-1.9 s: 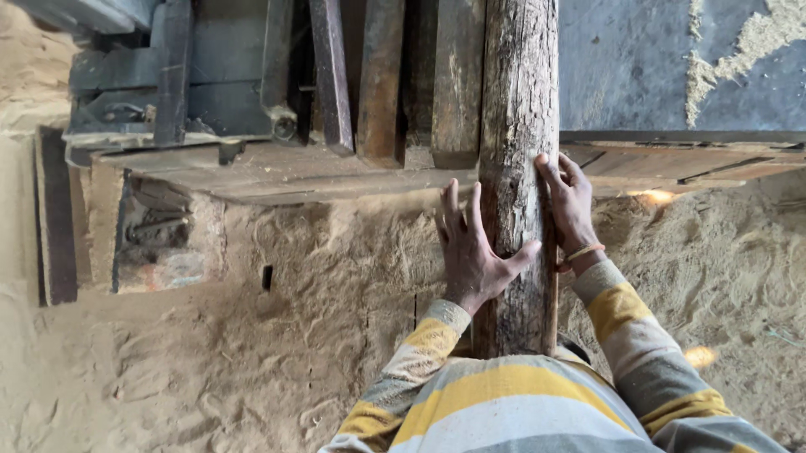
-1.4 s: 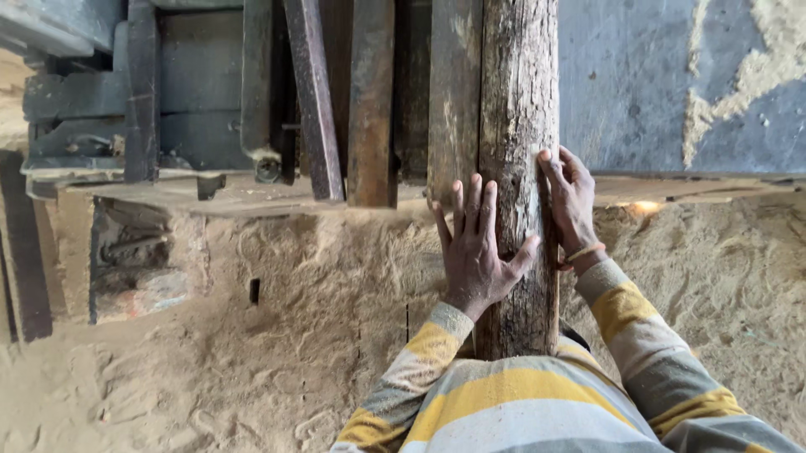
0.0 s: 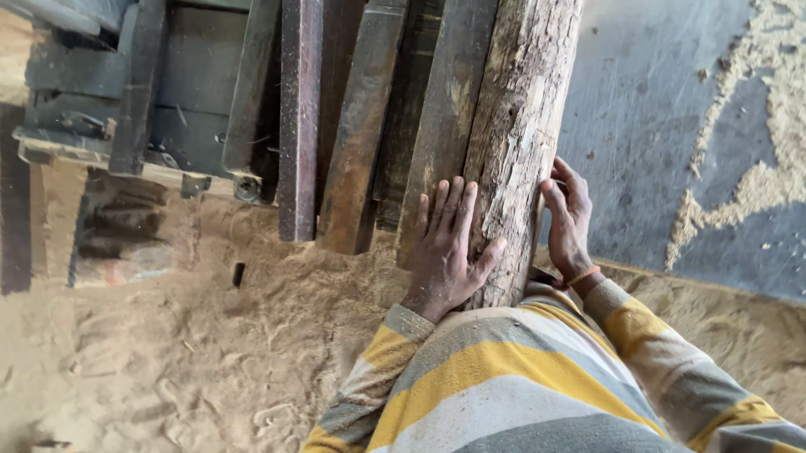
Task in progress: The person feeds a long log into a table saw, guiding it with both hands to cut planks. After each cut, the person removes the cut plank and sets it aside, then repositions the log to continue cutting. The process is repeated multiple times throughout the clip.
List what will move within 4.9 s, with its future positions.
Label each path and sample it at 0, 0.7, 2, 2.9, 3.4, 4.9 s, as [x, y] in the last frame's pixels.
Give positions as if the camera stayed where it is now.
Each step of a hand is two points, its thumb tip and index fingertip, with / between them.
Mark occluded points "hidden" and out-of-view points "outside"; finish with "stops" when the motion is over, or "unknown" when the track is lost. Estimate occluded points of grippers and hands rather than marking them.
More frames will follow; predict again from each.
long bark-covered log: [519, 145] [541, 76] [520, 122] [516, 113] [528, 96] [551, 2]
left hand: [503, 238]/[468, 179] [513, 172]/[484, 113] [506, 172]/[478, 118] [512, 135]/[482, 81] [524, 102]/[497, 48] outside
right hand: [547, 181]/[554, 158] [548, 144]/[563, 112] [550, 172]/[551, 154] [579, 150]/[561, 137] [599, 171]/[575, 163] [590, 145]/[578, 139]

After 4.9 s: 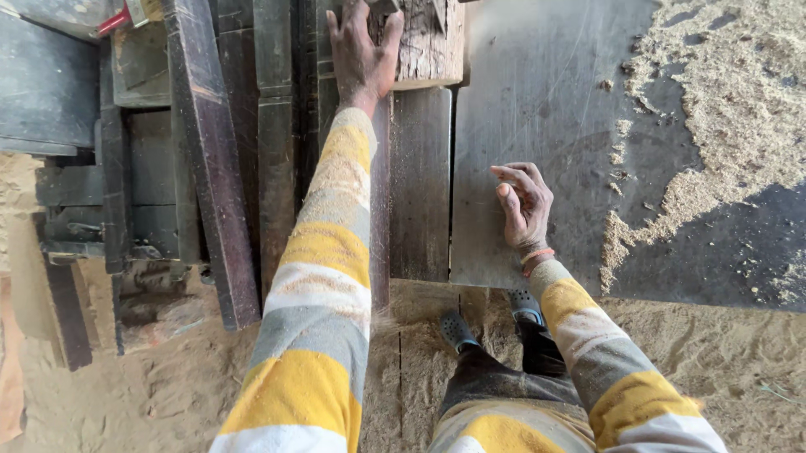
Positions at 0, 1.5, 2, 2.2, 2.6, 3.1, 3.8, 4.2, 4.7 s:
long bark-covered log: [426, 43] [617, 138] stops
wide dark plank: [375, 176] [352, 182] [435, 159] [437, 150] [430, 143] [413, 152] [430, 147] [446, 141] [444, 133]
rusty brown plank: [276, 138] [276, 138] [276, 138] [276, 138] [276, 138] [330, 188] [312, 227] [255, 276] [255, 276]
narrow grey wooden batten: [292, 236] [292, 236] [292, 236] [292, 236] [292, 236] [301, 231] [346, 222] [340, 205] [340, 205]
thin grey strip: hidden hidden [258, 267] [258, 267] [258, 267] [258, 267] [258, 267] [316, 217] [330, 225]
left hand: [397, 16]/outside [378, 290]/[326, 295] [415, 288]/[417, 293] [371, 277]/[350, 271] [368, 281]/[328, 276] [342, 290]/[302, 290] [345, 293]/[354, 302] [389, 236]/[383, 240] [379, 296]/[391, 295]
right hand: [500, 185]/[496, 171] [509, 173]/[497, 171] [433, 205]/[450, 154] [433, 204]/[442, 156] [411, 207]/[401, 181] [357, 233]/[325, 220] [405, 219]/[396, 183] [415, 214]/[407, 185] [443, 190]/[458, 138]

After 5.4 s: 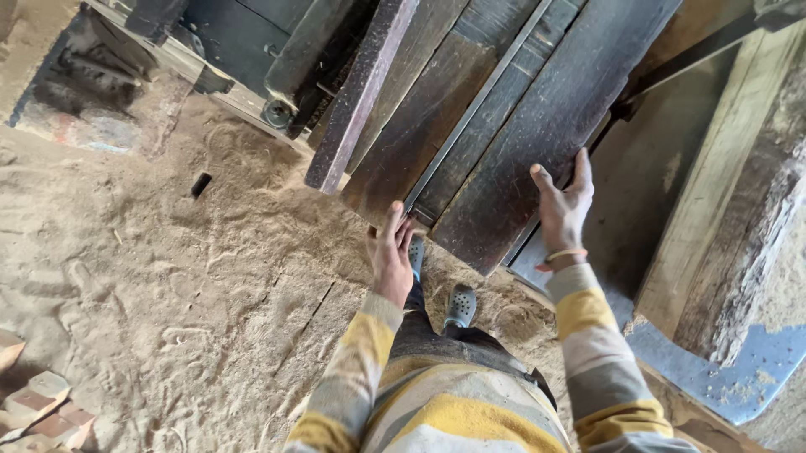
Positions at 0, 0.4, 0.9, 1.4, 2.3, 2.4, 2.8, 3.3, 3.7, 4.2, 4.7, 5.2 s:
long bark-covered log: [733, 201] [733, 201] [733, 201] [733, 201] [733, 201] [733, 201] [733, 201] [733, 201] [733, 201] [717, 277] [674, 241] [603, 315]
wide dark plank: [560, 126] [562, 93] [562, 93] [562, 93] [543, 113] [539, 119] [531, 140] [554, 150] [560, 194] [664, 284] stops
rusty brown plank: [431, 113] [431, 113] [431, 113] [431, 113] [431, 113] [431, 113] [431, 113] [431, 113] [448, 165] [572, 237] stops
thin purplish plank: [363, 94] [363, 94] [363, 94] [363, 94] [340, 137] [352, 171] [389, 204] [458, 143] [494, 194] [623, 276] stops
narrow grey wooden batten: [501, 111] [501, 111] [501, 111] [507, 93] [483, 106] [494, 130] stops
thin grey strip: [476, 107] [476, 70] [354, 33] outside [207, 83] stops
left hand: [398, 211]/[380, 219] [404, 165]/[408, 162] [358, 155]/[354, 139] [283, 94]/[251, 75] [347, 243]/[332, 233] [333, 298]/[321, 287] [348, 332]/[340, 316] [309, 234]/[312, 223] [354, 236]/[357, 210] [477, 306]/[488, 318] [467, 305]/[473, 316] [488, 337]/[508, 365]
right hand: [537, 163]/[570, 137] [502, 74]/[483, 85] [409, 66]/[420, 42] [537, 33]/[543, 38] [442, 201]/[445, 191] [478, 194]/[484, 177] [522, 194]/[565, 168] [520, 195]/[563, 178] [524, 234]/[551, 207] [745, 234]/[774, 212] [688, 201]/[727, 192] [500, 438]/[588, 411]

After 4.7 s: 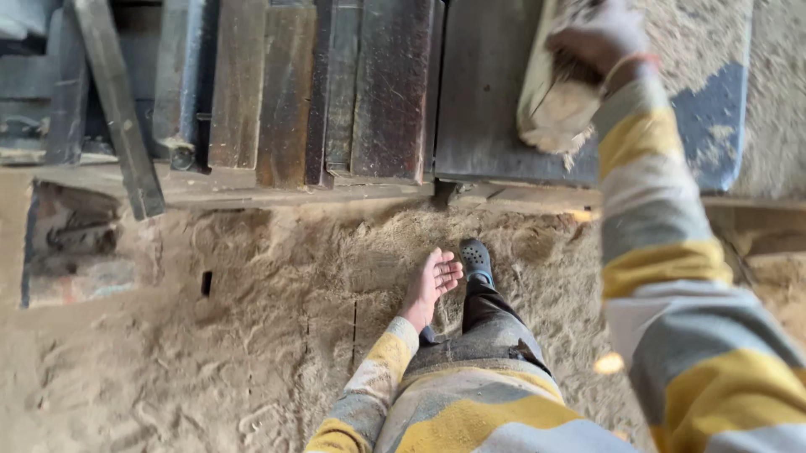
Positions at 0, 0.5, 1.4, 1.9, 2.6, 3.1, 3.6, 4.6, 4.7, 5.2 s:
long bark-covered log: [564, 82] [528, 174] [547, 123] [548, 121] [541, 208] [536, 281] [539, 297] [521, 260] [518, 257] [511, 253]
left hand: [434, 249]/[452, 257] [474, 267]/[507, 282] [524, 206]/[518, 211] [513, 216]/[522, 209] [505, 336]/[512, 322] outside/[507, 433] outside/[496, 441] [480, 436]/[458, 401] [476, 429]/[453, 396] [470, 419]/[473, 402]
right hand: [547, 40]/[580, 12] [476, 329]/[537, 260] [617, 231]/[606, 166] [612, 223]/[603, 219] [606, 352]/[584, 339] outside/[610, 440] outside [494, 346]/[545, 295] [491, 334]/[543, 284] [480, 280]/[536, 239]

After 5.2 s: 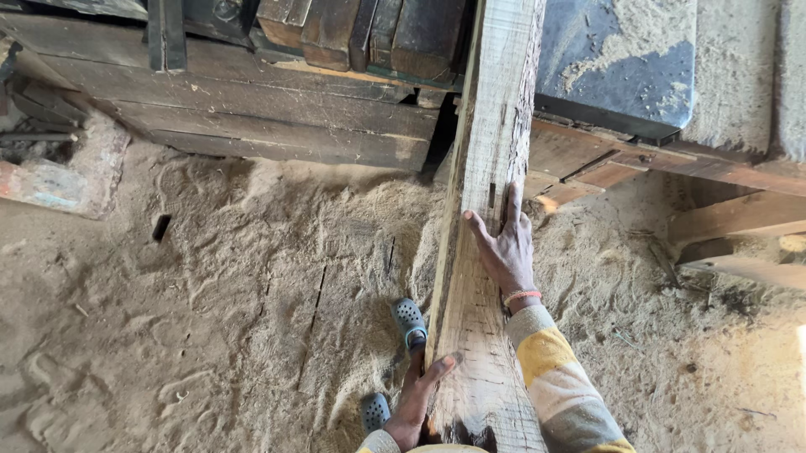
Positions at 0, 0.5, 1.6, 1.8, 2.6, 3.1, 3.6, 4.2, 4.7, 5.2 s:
long bark-covered log: [486, 220] [488, 222] [489, 213] [489, 213] [489, 205] [491, 201] [493, 190] [493, 181] [499, 164] [502, 150]
left hand: [445, 360]/[444, 357] [450, 359]/[421, 347] [450, 349]/[417, 339] [451, 349]/[420, 337] [454, 336]/[450, 332] [456, 327]/[451, 324] [457, 312]/[449, 304] [459, 284]/[447, 280] [463, 269]/[462, 268] [471, 256]/[450, 258]
right hand: [467, 216]/[521, 182] [469, 212]/[522, 180] [470, 202]/[525, 168] [469, 201]/[525, 167] [472, 190]/[527, 155] [472, 183]/[527, 148] [475, 169]/[530, 135] [477, 144]/[532, 110] [480, 126]/[535, 92] [489, 172]/[535, 132]

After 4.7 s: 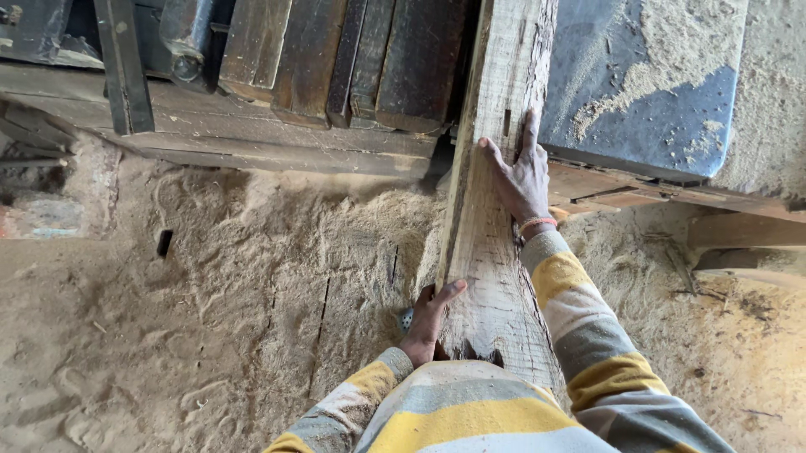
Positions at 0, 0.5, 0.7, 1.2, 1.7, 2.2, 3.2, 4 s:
long bark-covered log: [500, 182] [504, 169] [506, 163] [516, 147] [526, 127] [531, 103] [546, 64] [547, 46]
left hand: [460, 290]/[459, 283] [469, 277]/[447, 272] [472, 269]/[450, 264] [482, 250]/[479, 249] [494, 217]/[488, 219] [501, 177]/[485, 188] [510, 117]/[491, 142] [514, 90]/[503, 106]
right hand: [482, 143]/[539, 109] [489, 193]/[538, 153] [489, 223]/[538, 177] [499, 198]/[547, 155] [512, 162]/[559, 121] [518, 121]/[563, 82] [525, 60]/[570, 21] [529, 37]/outside

